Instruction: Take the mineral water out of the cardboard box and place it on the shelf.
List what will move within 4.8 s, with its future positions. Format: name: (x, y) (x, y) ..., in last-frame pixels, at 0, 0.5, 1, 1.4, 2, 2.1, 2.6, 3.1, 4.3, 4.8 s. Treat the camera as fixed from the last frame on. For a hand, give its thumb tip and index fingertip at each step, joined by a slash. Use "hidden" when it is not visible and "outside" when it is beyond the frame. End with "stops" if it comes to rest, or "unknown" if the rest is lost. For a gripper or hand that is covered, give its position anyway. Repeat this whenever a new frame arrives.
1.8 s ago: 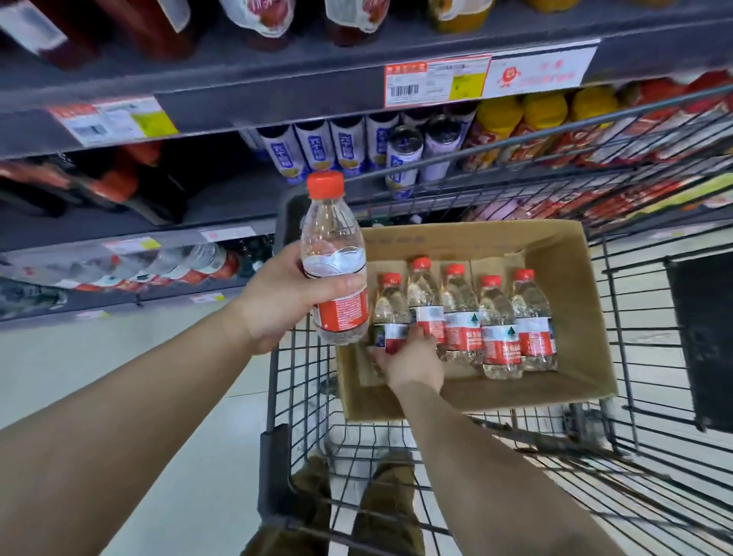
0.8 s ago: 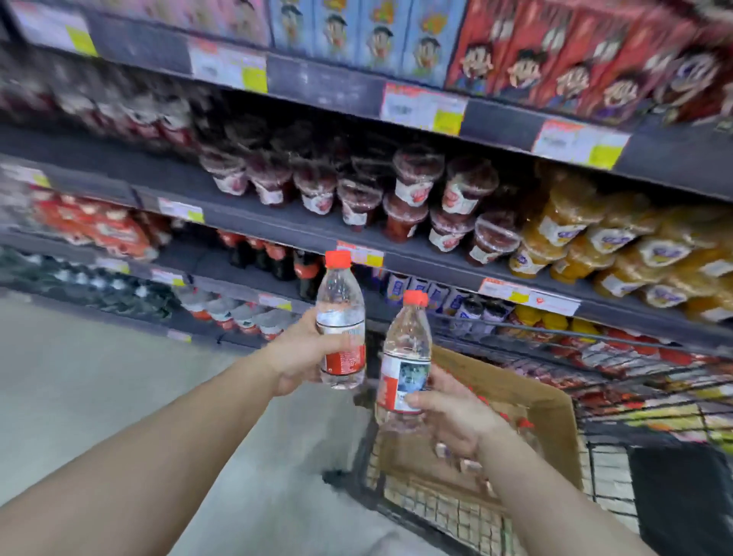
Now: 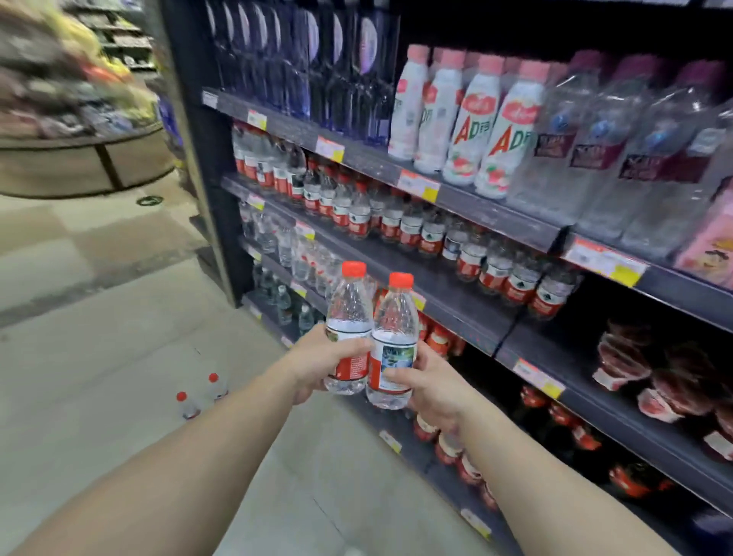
small red-capped water bottle: (348, 329) (314, 220) (308, 189) (304, 194) (315, 202) (317, 202) (319, 205) (313, 203) (375, 211) (384, 214)
small red-capped water bottle: (393, 342) (354, 240) (374, 220) stops
left hand: (376, 345)/(375, 336) (330, 258)/(330, 248) (324, 225)/(324, 219) (318, 224)/(323, 224) (327, 232)/(330, 226) (328, 232)/(331, 226) (329, 236)/(332, 231) (324, 233)/(327, 229) (357, 243)/(374, 238) (339, 237)/(348, 235)
right hand: (378, 382)/(380, 345) (343, 264)/(353, 251) (361, 234)/(380, 229) (360, 235)/(375, 232) (353, 239)/(375, 237) (357, 242)/(378, 238) (352, 238)/(379, 237) (362, 238)/(383, 234) (376, 244)/(389, 236) (379, 240)/(407, 238)

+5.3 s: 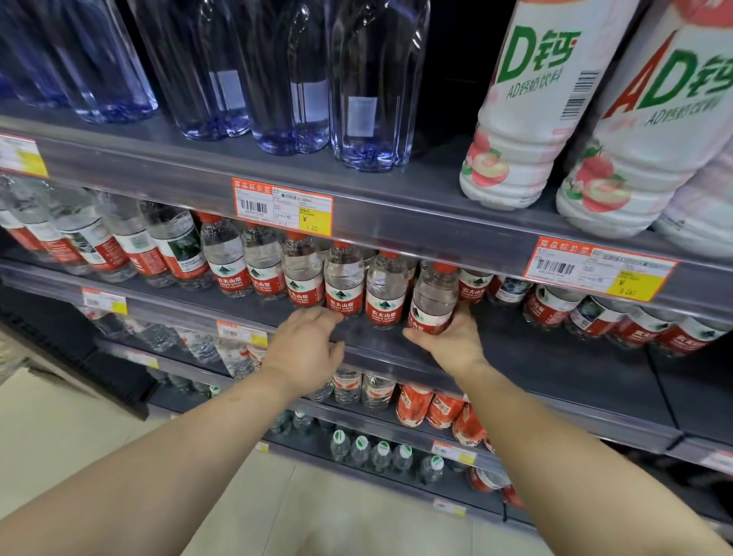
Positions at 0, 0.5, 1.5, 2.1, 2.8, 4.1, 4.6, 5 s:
left hand: (339, 338)/(338, 309) (335, 348)/(336, 312) outside unknown
right hand: (397, 330)/(438, 302) (412, 324)/(436, 301) outside unknown

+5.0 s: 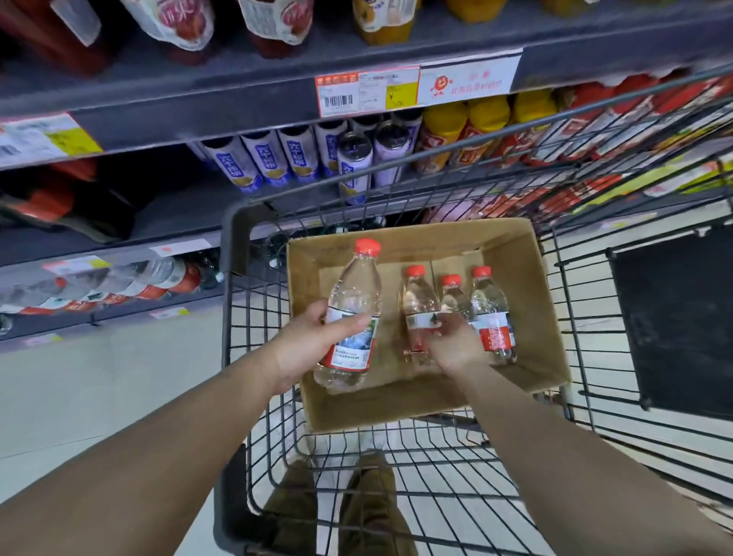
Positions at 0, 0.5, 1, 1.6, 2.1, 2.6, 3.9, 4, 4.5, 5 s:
small red-capped water bottle: (350, 316) (344, 332) (258, 351) hidden hidden hidden outside hidden outside outside
small red-capped water bottle: (421, 315) (410, 316) (395, 337) hidden hidden hidden outside stops
left hand: (374, 324)/(355, 306) (373, 347)/(368, 325) (315, 370)/(310, 334) unknown
right hand: (423, 328)/(431, 316) (385, 338)/(420, 331) (366, 400)/(385, 346) unknown

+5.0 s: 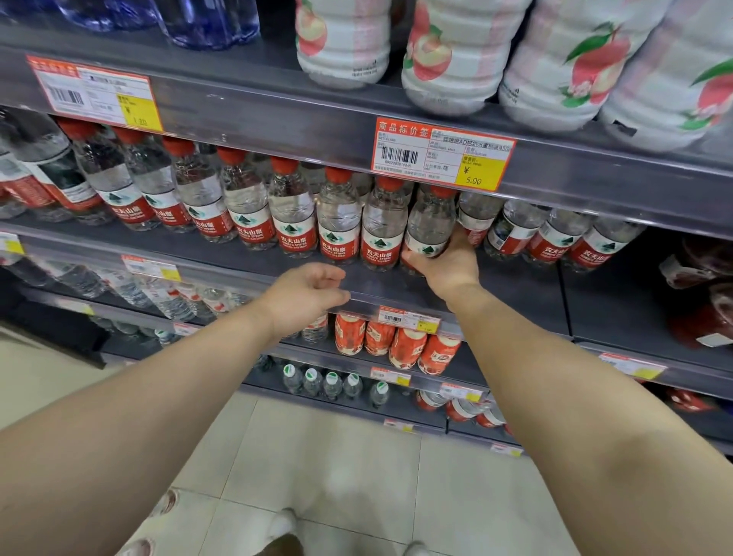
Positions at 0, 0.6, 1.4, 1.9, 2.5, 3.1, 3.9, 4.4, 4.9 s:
left hand: (349, 294)/(345, 274) (415, 312)/(377, 269) outside unknown
right hand: (402, 253)/(432, 228) (451, 289)/(475, 249) outside unknown

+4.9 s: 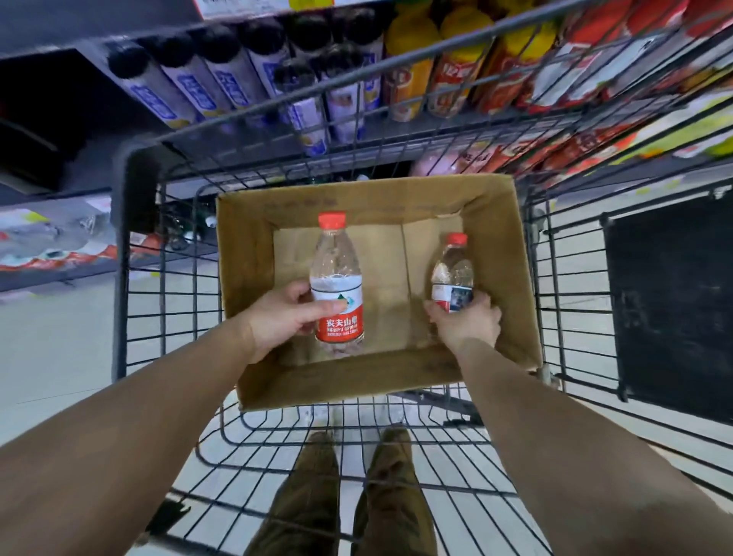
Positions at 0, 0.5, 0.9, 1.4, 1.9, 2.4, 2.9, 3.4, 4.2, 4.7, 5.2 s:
small red-capped water bottle: (337, 283) (337, 281) (287, 309) hidden hidden hidden outside hidden hidden outside outside
small red-capped water bottle: (451, 283) (439, 289) (383, 291) hidden hidden hidden outside outside outside stops
left hand: (351, 310)/(339, 286) (345, 305)/(340, 282) (308, 343)/(307, 302) unknown
right hand: (429, 301)/(469, 299) (414, 300)/(438, 299) (360, 336)/(362, 296) unknown

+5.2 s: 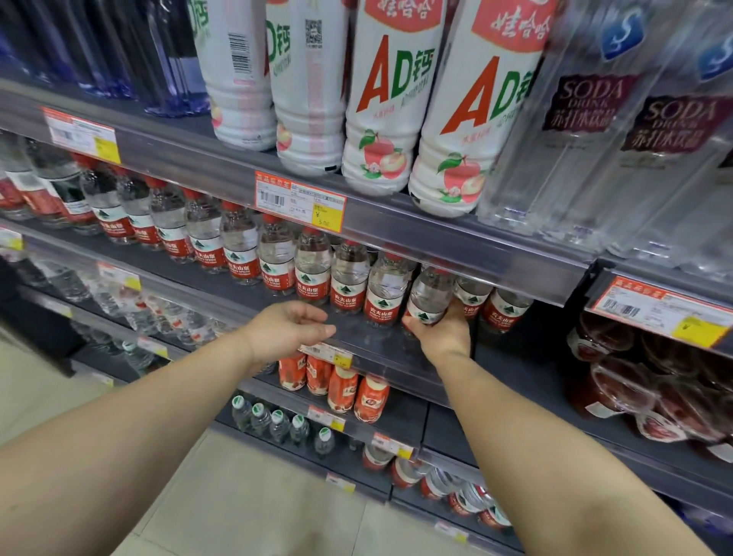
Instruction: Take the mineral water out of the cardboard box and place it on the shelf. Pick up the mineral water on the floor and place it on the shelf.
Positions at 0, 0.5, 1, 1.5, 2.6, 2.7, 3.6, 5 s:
small red-capped water bottle: outside outside outside outside outside outside outside (387, 369)
small red-capped water bottle: (68, 530) (68, 530) (68, 530) (68, 530) (54, 526) (42, 524) outside (473, 326)
left hand: (333, 331)/(329, 320) (283, 339)/(279, 294) (62, 493)/(79, 408) outside outside outside outside (403, 336)/(402, 328)
right hand: (404, 318)/(435, 300) (374, 344)/(413, 325) (117, 479)/(191, 410) outside (34, 534)/(44, 515) (17, 533)/(30, 511) outside/(85, 526) (468, 295)/(480, 294)

